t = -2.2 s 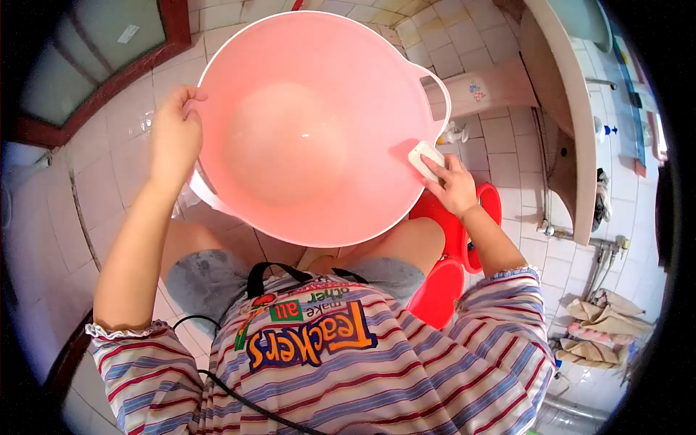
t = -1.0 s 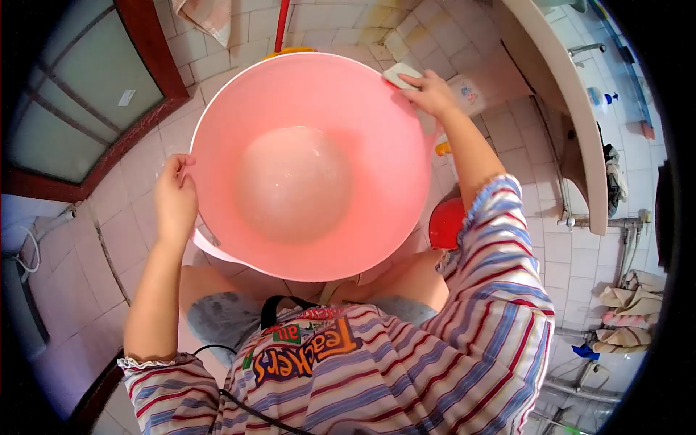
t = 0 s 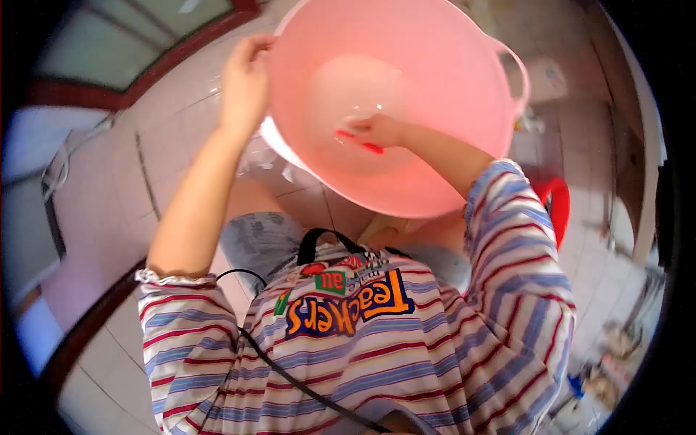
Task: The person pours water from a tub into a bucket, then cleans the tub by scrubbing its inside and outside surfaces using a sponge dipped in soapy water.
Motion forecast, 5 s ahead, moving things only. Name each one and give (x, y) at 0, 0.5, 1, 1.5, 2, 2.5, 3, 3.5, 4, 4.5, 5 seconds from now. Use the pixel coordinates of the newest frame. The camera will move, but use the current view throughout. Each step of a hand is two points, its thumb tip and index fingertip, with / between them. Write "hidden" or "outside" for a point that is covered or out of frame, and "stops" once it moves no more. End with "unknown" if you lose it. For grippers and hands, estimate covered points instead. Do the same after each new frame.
pink plastic tub with handles: (386, 109) (383, 94) (398, 95) (397, 95) (398, 93) (401, 85) (398, 82) (398, 89) (387, 70) (389, 60) (396, 74)
white scrub brush with red bristles: (361, 138) (339, 151) (252, 101) (258, 57) (285, 109) (372, 105) (318, 88) (465, 85) (321, 157) (365, 87) (367, 172)
left hand: (265, 56)/(275, 43) (253, 58)/(257, 53) (299, 143)/(294, 139) (304, 154)/(274, 119) (243, 78)/(263, 84) (263, 66)/(258, 45) (264, 67)/(272, 41) (262, 74)/(269, 50) (265, 68)/(273, 45) (297, 76)/(312, 59) (309, 98)/(290, 103)
right hand: (354, 140)/(347, 127) (335, 146)/(336, 154) (271, 129)/(246, 100) (262, 70)/(253, 47) (294, 131)/(282, 101) (369, 113)/(373, 99) (328, 99)/(311, 92) (470, 88)/(468, 75) (319, 157)/(319, 151) (360, 85)/(361, 85) (357, 159)/(357, 163)

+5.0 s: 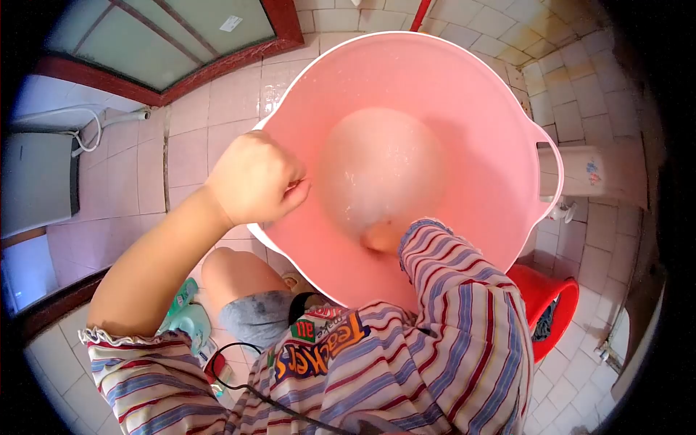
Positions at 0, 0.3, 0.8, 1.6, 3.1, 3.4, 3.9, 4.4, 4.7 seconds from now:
pink plastic tub with handles: (400, 169) (401, 161) (399, 147) (392, 161) (382, 204) (383, 203) (392, 196) (419, 169) (435, 174)
white scrub brush with red bristles: (372, 239) (318, 183) (382, 114) (437, 208) (489, 146) (376, 274) (523, 208) (523, 216) (516, 233)
left hand: (298, 181)/(274, 186) (299, 178)/(275, 183) (303, 184)/(284, 188) (296, 170)/(278, 175) (295, 154)/(281, 155) (304, 147)/(289, 149) (278, 134)/(272, 115) (254, 138)/(241, 144) (256, 163)/(246, 209)
right hand: (365, 224)/(364, 228) (309, 163)/(305, 167) (391, 104)/(387, 103) (423, 216)/(430, 213) (493, 166)/(485, 140) (381, 285)/(370, 272) (516, 230)/(533, 200) (508, 235)/(532, 205) (499, 259)/(526, 228)

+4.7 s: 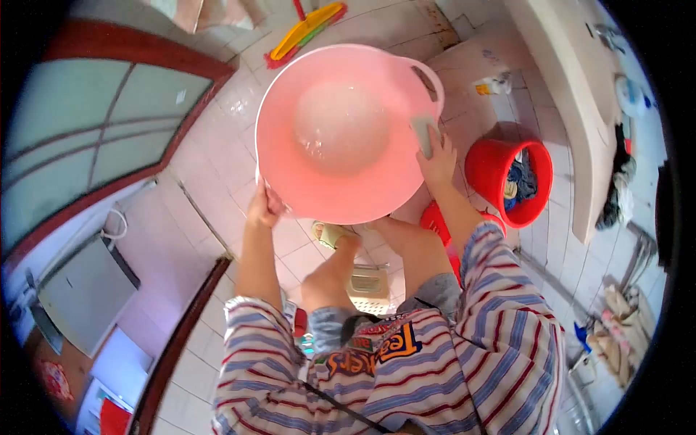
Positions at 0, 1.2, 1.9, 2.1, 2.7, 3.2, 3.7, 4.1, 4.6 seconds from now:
pink plastic tub with handles: (346, 133) (378, 155) (355, 155) (352, 153) (346, 150) (304, 196) (311, 204) (368, 171) (406, 222)
white scrub brush with red bristles: (424, 135) (466, 226) (432, 112) (426, 105) (430, 88) (407, 132) (346, 170) (303, 262) (428, 274)
left hand: (258, 176)/(266, 200) (378, 73)/(385, 73) (297, 225)/(302, 227) (304, 230)/(314, 228) (290, 225)/(299, 221) (221, 280)/(236, 276) (257, 278)/(267, 270) (285, 259)/(261, 240) (371, 216)/(356, 213)
right hand: (420, 156)/(429, 129) (460, 241)/(462, 227) (415, 128)/(437, 109) (411, 123)/(431, 105) (415, 100)/(429, 84) (391, 138)/(392, 132) (339, 217)/(345, 164) (318, 290)/(316, 253) (410, 290)/(441, 261)

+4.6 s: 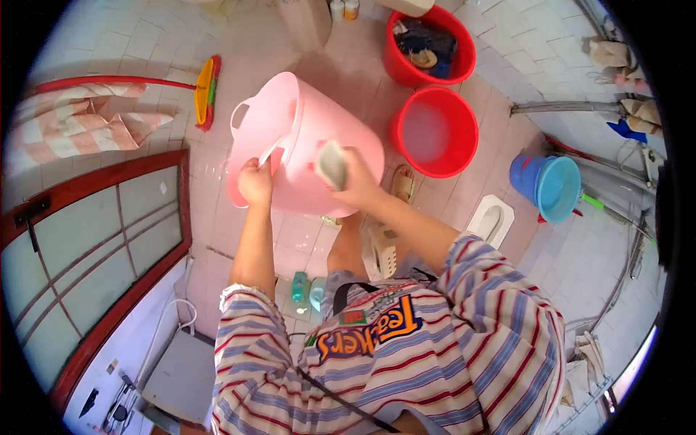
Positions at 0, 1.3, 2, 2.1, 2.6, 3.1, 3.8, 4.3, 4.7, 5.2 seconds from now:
pink plastic tub with handles: (302, 147) (328, 158) (340, 138) (340, 137) (328, 159) (327, 170) (337, 174) (336, 177) (341, 166) (341, 164)
white scrub brush with red bristles: (332, 166) (372, 122) (418, 129) (410, 122) (369, 108) (370, 118) (325, 164) (337, 149) (403, 118) (417, 136)
left hand: (268, 162)/(260, 167) (303, 204)/(303, 210) (292, 155)/(286, 151) (292, 160)/(286, 151) (316, 214)/(306, 204) (341, 231)/(328, 216) (346, 218)/(333, 205) (352, 225)/(343, 211) (328, 200)/(320, 198) (326, 189)/(311, 181)
right hand: (330, 190)/(334, 149) (371, 135)/(371, 116) (419, 124)/(415, 122) (408, 128)/(408, 121) (366, 116)/(369, 107) (366, 125)/(368, 116) (327, 175)/(320, 161) (337, 158)/(332, 146) (396, 128)/(402, 111) (415, 133)/(415, 135)

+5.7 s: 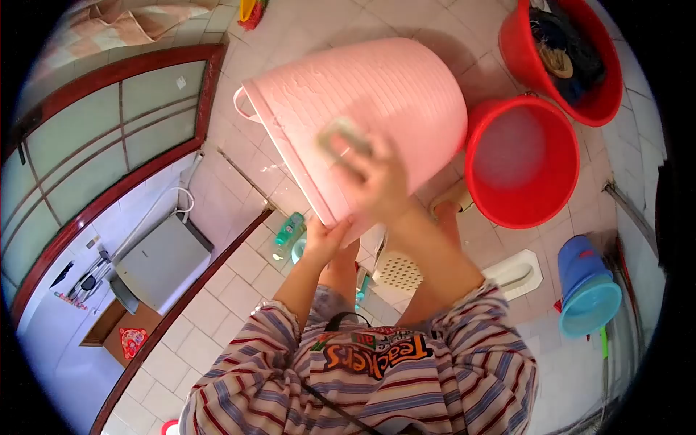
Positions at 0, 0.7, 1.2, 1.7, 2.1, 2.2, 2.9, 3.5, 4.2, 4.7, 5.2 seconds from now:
pink plastic tub with handles: (353, 128) (350, 149) (352, 151) (354, 153) (362, 148) (365, 146) (356, 146) (342, 166) (355, 138) (363, 127) (360, 126)
white scrub brush with red bristles: (346, 146) (453, 92) (425, 99) (405, 103) (519, 162) (518, 167) (345, 126) (404, 112) (343, 145) (314, 190) (349, 176)
left hand: (348, 217)/(347, 207) (352, 254)/(353, 234) (347, 226)/(344, 202) (353, 233)/(349, 212) (339, 229)/(332, 206) (336, 225)/(329, 201) (357, 229)/(352, 210) (367, 255)/(371, 241) (328, 214)/(329, 184) (319, 213)/(318, 182) (307, 206)/(314, 196)
right hand: (339, 170)/(337, 141) (443, 97)/(452, 86) (414, 113)/(415, 98) (398, 122)/(398, 101) (509, 156)/(525, 155) (510, 157)/(522, 160) (341, 141)/(342, 121) (391, 122)/(397, 108) (344, 169)/(336, 138) (327, 185)/(317, 162) (366, 174)/(361, 153)

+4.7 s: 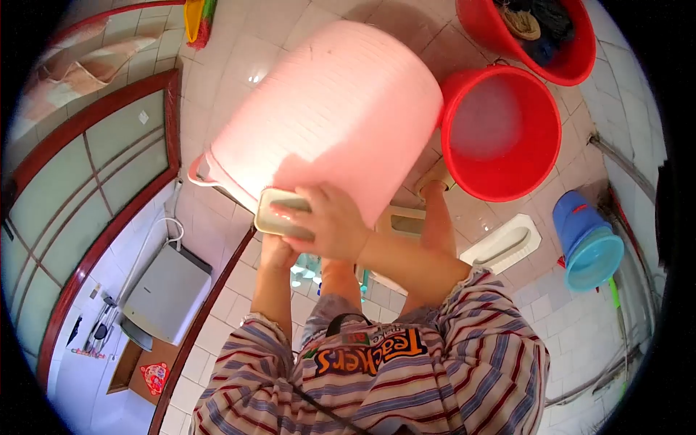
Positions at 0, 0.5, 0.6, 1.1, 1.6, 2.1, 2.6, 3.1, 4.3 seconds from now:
pink plastic tub with handles: (326, 133) (324, 131) (322, 134) (326, 136) (326, 132) (335, 132) (323, 142) (323, 147) (325, 155)
white scrub brush with red bristles: (286, 214) (320, 188) (357, 141) (364, 103) (439, 116) (478, 118) (358, 113) (341, 120) (397, 63)
left hand: (299, 231)/(292, 198) (287, 224)/(291, 212) (277, 229)/(284, 218) (286, 229)/(293, 219) (297, 228)/(297, 205) (295, 201)/(280, 175) (322, 228)/(309, 203) (328, 242)/(320, 219) (337, 253)/(337, 238)
right hand: (298, 207)/(283, 186) (338, 183)/(328, 163) (357, 161)/(350, 140) (361, 127)/(360, 101) (428, 132)/(437, 110) (476, 113)/(477, 111) (356, 136)/(349, 114) (341, 142)/(334, 122) (380, 88)/(390, 74)

